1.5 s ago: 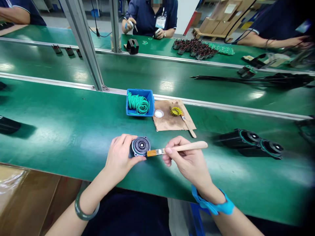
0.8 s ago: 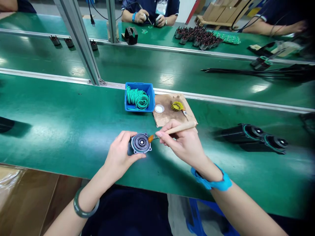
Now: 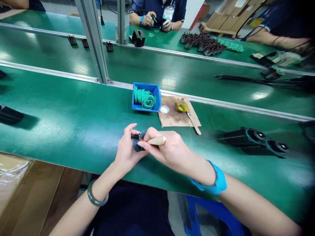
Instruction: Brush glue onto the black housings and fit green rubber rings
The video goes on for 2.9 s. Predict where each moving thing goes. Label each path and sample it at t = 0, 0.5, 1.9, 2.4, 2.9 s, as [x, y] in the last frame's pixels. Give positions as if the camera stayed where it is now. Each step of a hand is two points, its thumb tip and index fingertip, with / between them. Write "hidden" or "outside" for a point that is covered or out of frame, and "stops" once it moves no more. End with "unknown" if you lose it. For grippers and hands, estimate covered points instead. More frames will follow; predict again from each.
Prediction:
wooden-handled glue brush: [153, 141] [172, 148] hidden [21, 113] [85, 112]
black housing: hidden hidden outside [7, 119] [78, 119]
left hand: [149, 148]/[137, 126] [151, 151]/[138, 126] [19, 137]/outside [21, 133]/[12, 107] [73, 132]/[73, 108]
right hand: [141, 142]/[149, 150] [162, 147]/[167, 152] unknown

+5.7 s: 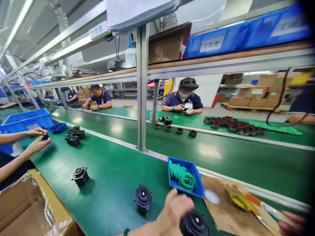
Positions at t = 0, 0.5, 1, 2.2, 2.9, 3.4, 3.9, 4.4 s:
wooden-handled glue brush: hidden hidden outside [272, 204] [282, 212] [291, 213] [302, 215] outside
black housing: [195, 225] [199, 227] [204, 230] [192, 223] [194, 226] [191, 217] [190, 228] outside
left hand: outside/[201, 220] [151, 174]/[149, 164] outside/[192, 195] [192, 232]/[189, 208] [192, 234]/[190, 210] outside/[192, 209] outside/[190, 213] outside/[187, 229]

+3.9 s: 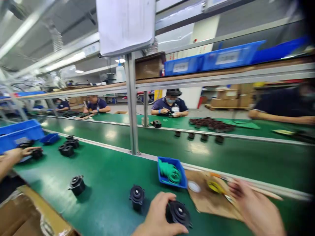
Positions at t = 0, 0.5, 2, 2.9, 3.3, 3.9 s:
wooden-handled glue brush: [246, 186] outside [207, 228] outside outside outside
black housing: [178, 214] [183, 235] [187, 233] outside stops
left hand: outside/[177, 201] outside/[175, 215] outside/[181, 225] outside/[182, 229] outside/[179, 218] outside/[178, 219]
right hand: [231, 170]/[229, 176] [231, 235]/outside outside outside outside/[222, 224] outside

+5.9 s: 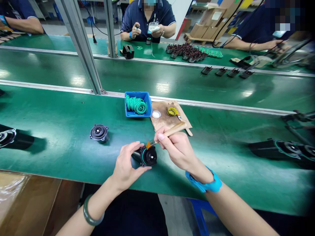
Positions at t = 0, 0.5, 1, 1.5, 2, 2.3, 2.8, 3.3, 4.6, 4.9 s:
wooden-handled glue brush: [166, 134] [170, 176] [191, 155] [179, 162] [166, 108] [140, 101] [148, 108] [144, 144] [165, 149] [157, 148]
black housing: [146, 156] [144, 156] [142, 153] [170, 161] [251, 142] stops
black housing: [99, 133] [99, 133] [99, 133] [99, 133] [128, 148] [130, 150] [130, 149] [130, 151] [132, 150] [132, 149]
green rubber ring: [148, 156] [147, 154] [142, 150] [186, 147] [259, 140] stops
green rubber ring: hidden hidden hidden hidden hidden hidden [141, 116] [130, 151] [133, 149] [133, 149]
left hand: [151, 166]/[138, 143] [150, 164]/[140, 145] [146, 164]/[130, 140] [109, 143]/[93, 123] [128, 158]/[128, 136] [129, 160]/[127, 137] [130, 159]/[125, 138] [130, 159]/[126, 144] [134, 160]/[127, 143] [134, 160]/[126, 144]
right hand: [159, 134]/[162, 150] [159, 173]/[156, 181] [181, 151]/[172, 156] [171, 163]/[173, 164] [157, 111]/[158, 113] [138, 103]/[140, 106] [138, 111]/[140, 113] [134, 159]/[135, 148] [166, 145]/[154, 154] [156, 144]/[152, 160]

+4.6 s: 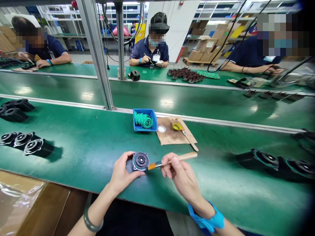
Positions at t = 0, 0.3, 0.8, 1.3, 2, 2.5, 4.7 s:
wooden-handled glue brush: [172, 161] [165, 160] [165, 149] [164, 156] [177, 166] [166, 165] [203, 134]
black housing: [141, 162] [141, 162] [143, 165] [145, 167] [145, 166] [144, 167] hidden
black housing: [38, 147] [38, 147] [38, 147] [38, 147] [38, 147] [38, 147] [51, 149]
green rubber ring: [141, 161] [141, 161] [143, 165] [148, 167] [148, 166] [147, 167] hidden
left hand: [143, 172]/[136, 155] [143, 173]/[136, 155] [146, 175]/[138, 156] [152, 176]/[143, 160] [148, 173]/[142, 160] [148, 170]/[142, 160] [55, 153]/[59, 140]
right hand: [173, 156]/[162, 165] [164, 155]/[161, 172] [161, 146]/[161, 164] [157, 156]/[155, 172] [169, 163]/[162, 172] [160, 163]/[156, 170] [184, 130]/[177, 134]

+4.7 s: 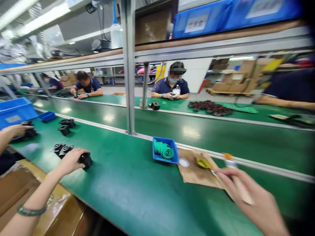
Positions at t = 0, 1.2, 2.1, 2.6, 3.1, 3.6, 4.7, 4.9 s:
wooden-handled glue brush: [238, 180] [169, 173] [180, 201] [191, 192] [188, 203] [187, 187] [182, 209] [189, 213]
black housing: [85, 160] [153, 184] [155, 185] [156, 185] [156, 184] [155, 183] [161, 191] [161, 192]
green rubber ring: hidden [153, 185] [155, 186] [156, 187] [157, 187] [157, 187] [162, 194] [162, 193]
left hand: [86, 164]/[91, 154] [157, 201]/[149, 176] [153, 197]/[153, 192] [162, 202]/[151, 177] [160, 200]/[152, 177] [162, 201]/[152, 177] [164, 200]/[161, 182] [162, 200]/[159, 181]
right hand: [213, 169]/[205, 172] [156, 180]/[162, 179] [169, 198]/[168, 199] [185, 186]/[178, 191] [175, 195]/[173, 208] [176, 183]/[174, 192] [171, 203]/[169, 218] [177, 205]/[176, 221]

